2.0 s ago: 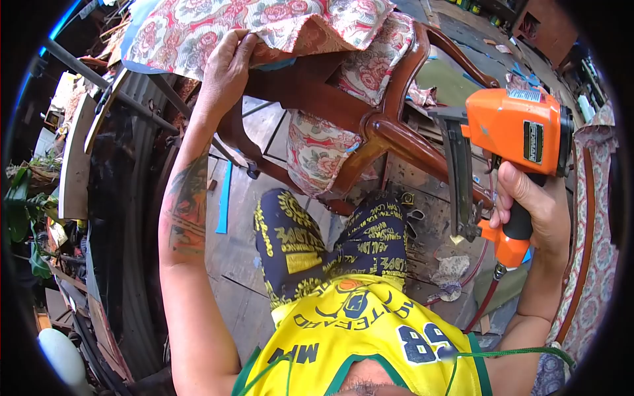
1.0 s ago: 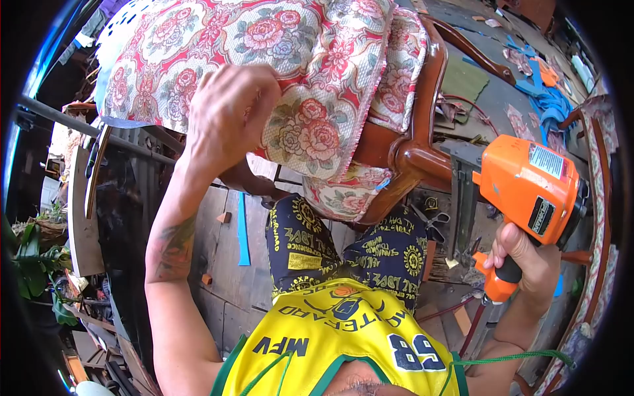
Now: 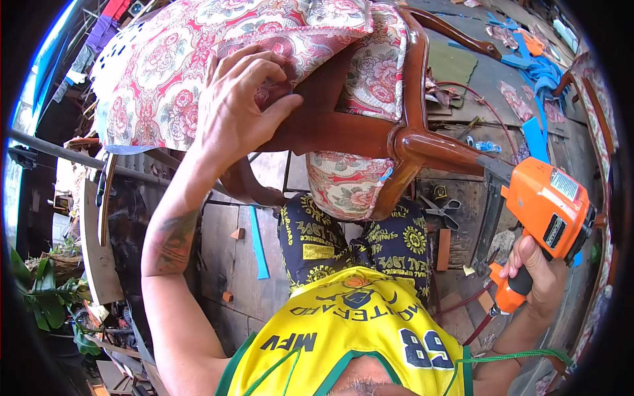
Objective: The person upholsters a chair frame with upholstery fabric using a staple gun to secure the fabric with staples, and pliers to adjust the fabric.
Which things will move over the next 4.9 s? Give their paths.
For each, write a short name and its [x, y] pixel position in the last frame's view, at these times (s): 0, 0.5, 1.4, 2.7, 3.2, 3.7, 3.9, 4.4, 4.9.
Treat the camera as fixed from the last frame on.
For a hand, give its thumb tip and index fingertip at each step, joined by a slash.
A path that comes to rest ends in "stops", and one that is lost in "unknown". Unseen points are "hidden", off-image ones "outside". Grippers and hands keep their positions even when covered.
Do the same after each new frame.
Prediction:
orange pneumatic staple gun: [535, 215] [528, 205] [526, 205] [504, 166] [367, 60] [338, 70] [335, 75] [331, 78] [341, 92]
floral upholstery fabric: [218, 51] [221, 48] [224, 55] [228, 67] [218, 80] [213, 86] stops
left hand: [286, 95]/[279, 77] [277, 98]/[281, 82] [278, 93]/[281, 60] [290, 117]/[290, 95] [288, 137]/[285, 106] [289, 137]/[281, 108] [290, 138]/[280, 107] [292, 138]/[281, 106] [289, 139]/[284, 111]
right hand: [528, 233]/[521, 244] [517, 228]/[515, 225] [508, 231]/[510, 216] [501, 185]/[498, 187] [363, 104]/[377, 103] [334, 113]/[342, 104] [332, 120]/[340, 108] [327, 119]/[333, 103] [330, 136]/[333, 113]

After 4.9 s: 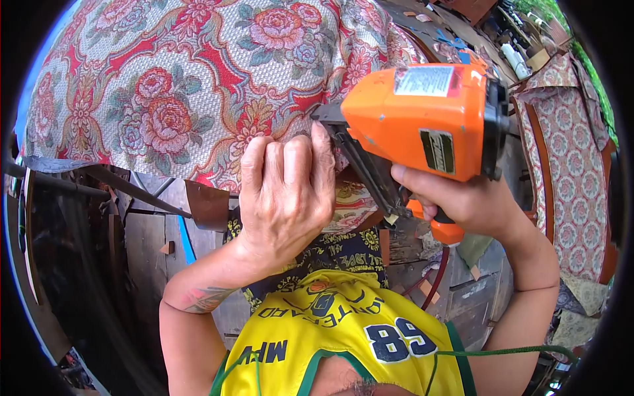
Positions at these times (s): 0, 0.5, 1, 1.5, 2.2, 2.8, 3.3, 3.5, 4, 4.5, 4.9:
orange pneumatic staple gun: [416, 137] [504, 178] [508, 200] [467, 171] [407, 161] [408, 166] [408, 167] [406, 165] [393, 170] [494, 226] [494, 236]
floral upholstery fabric: [210, 69] [231, 59] [232, 34] [219, 65] [213, 67] [213, 68] [215, 69] [214, 67] [213, 62] [220, 53] [229, 42]
left hand: [310, 166]/[311, 130] [311, 155]/[321, 136] [323, 67]/[312, 46] [274, 173]/[312, 129] [290, 185]/[306, 146] [292, 187]/[307, 152] [292, 187]/[307, 152] [292, 187]/[306, 153] [288, 187]/[304, 154] [291, 95]/[273, 92] [299, 103]/[273, 90]
right hand: [397, 184]/[393, 154] [490, 201]/[487, 201] [498, 221]/[488, 218] [448, 206]/[448, 199] [380, 207]/[380, 179] [378, 213]/[382, 178] [377, 213]/[380, 189] [373, 219]/[375, 193] [363, 212]/[372, 187] [477, 247]/[474, 238] [483, 250]/[475, 248]

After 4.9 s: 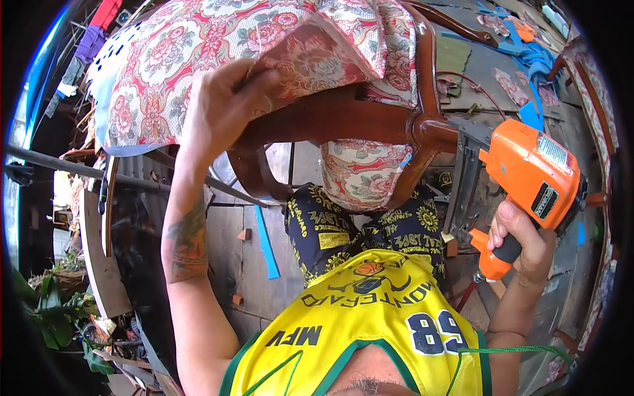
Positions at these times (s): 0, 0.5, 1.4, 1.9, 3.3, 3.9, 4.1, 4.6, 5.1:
orange pneumatic staple gun: [520, 183] [446, 154] [354, 139] [356, 142] [542, 195] [544, 311] [515, 364] [405, 385] [358, 341]
floral upholstery fabric: [226, 59] [233, 71] [238, 72] [240, 73] [238, 70] [226, 60] [216, 64] [206, 59] [210, 45]
left hand: [280, 82]/[270, 79] [274, 140]/[287, 109] [283, 144]/[289, 116] [284, 149]/[288, 120] [283, 146]/[292, 110] [251, 138]/[272, 96] [248, 132]/[267, 95] [251, 109]/[269, 96] [258, 83]/[268, 88]
right hand: [507, 201]/[500, 201] [410, 195]/[423, 157] [318, 181]/[336, 153] [317, 188]/[333, 156] [534, 216]/[532, 217] [520, 335]/[531, 326] [487, 377]/[503, 367] [370, 392]/outside [324, 360]/[324, 342]

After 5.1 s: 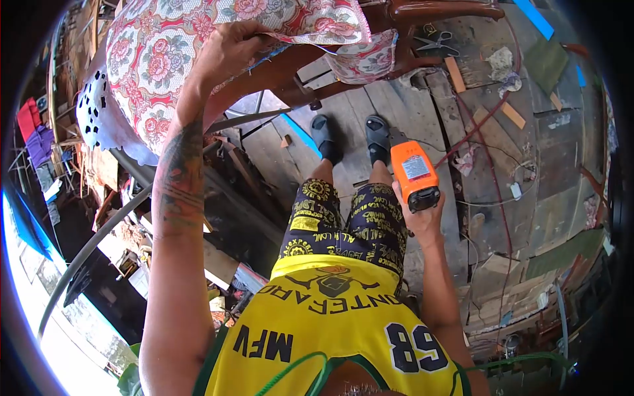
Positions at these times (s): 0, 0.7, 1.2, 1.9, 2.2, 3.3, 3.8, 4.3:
orange pneumatic staple gun: [414, 173] [392, 155] [340, 94] [333, 81] [332, 78] [387, 127] [381, 146] [334, 101]
floral upholstery fabric: [203, 38] [208, 46] [211, 50] [212, 49] [213, 49] [213, 46] [218, 36] [211, 45]
left hand: [264, 40]/[270, 38] [284, 79]/[293, 50] [285, 78]/[291, 51] [290, 81]/[290, 58] [292, 81]/[290, 58] [282, 76]/[288, 51] [267, 48]/[267, 40] [273, 81]/[282, 58]
right hand: [399, 196]/[394, 182] [364, 183]/[377, 161] [322, 124]/[326, 110] [309, 107]/[310, 98] [306, 101]/[309, 93] [357, 142]/[365, 142] [360, 163]/[360, 158] [317, 130]/[320, 121]

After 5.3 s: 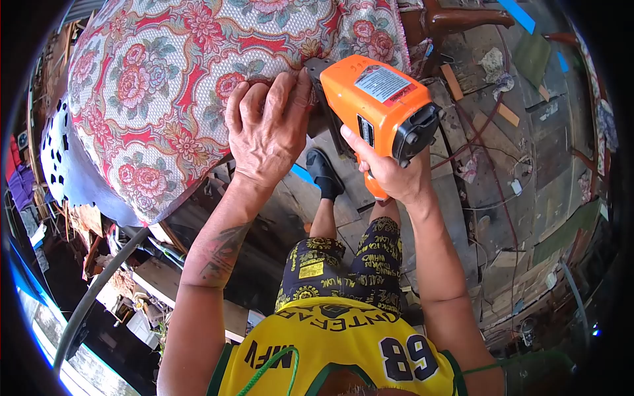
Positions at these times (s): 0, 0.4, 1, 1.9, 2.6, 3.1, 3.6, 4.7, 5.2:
orange pneumatic staple gun: [373, 105] [385, 108] [416, 171] [358, 120] [359, 115] [419, 162] [389, 158] [345, 127] [343, 123]
floral upholstery fabric: [203, 63] [202, 63] [219, 44] [199, 63] [201, 67] [200, 60] [202, 68] [192, 77] [192, 77]
left hand: [299, 107]/[305, 78] [295, 106]/[306, 75] [280, 56]/[277, 58] [282, 117]/[291, 88] [283, 118]/[294, 88] [252, 87]/[253, 72] [259, 117]/[282, 87] [263, 124]/[273, 92] [261, 128]/[274, 93]
right hand: [342, 139]/[344, 125] [355, 140]/[360, 129] [391, 192]/[391, 181] [332, 161]/[322, 147] [331, 150]/[328, 133] [380, 185]/[390, 183] [373, 199]/[356, 179] [310, 162]/[315, 151] [315, 158]/[318, 147]

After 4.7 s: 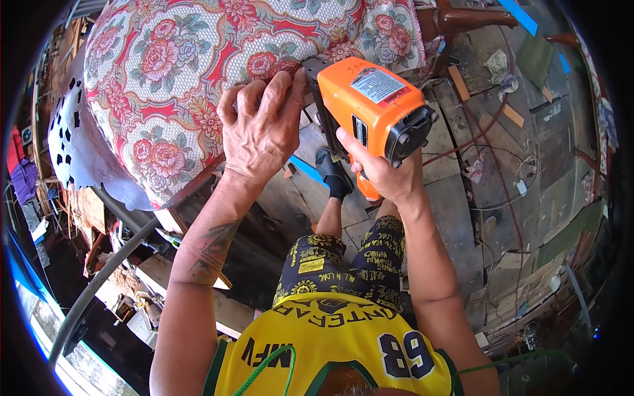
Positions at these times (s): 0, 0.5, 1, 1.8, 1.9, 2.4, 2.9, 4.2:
orange pneumatic staple gun: [371, 107] [370, 102] [424, 159] [354, 123] [353, 122] [355, 116] [421, 153] [337, 126]
floral upholstery fabric: [220, 55] [219, 56] [232, 41] [218, 57] [217, 58] stops
left hand: [287, 106]/[300, 74] [285, 109]/[301, 75] [277, 61]/[270, 58] [270, 116]/[288, 80] [270, 116]/[287, 80] [274, 117]/[288, 84] [267, 115]/[289, 80] [257, 124]/[274, 91]
right hand: [336, 139]/[341, 128] [342, 135]/[345, 124] [385, 180]/[394, 179] [319, 157]/[321, 144] [318, 155]/[320, 144] [318, 150]/[320, 134] [377, 187]/[380, 173] [321, 172]/[296, 149]

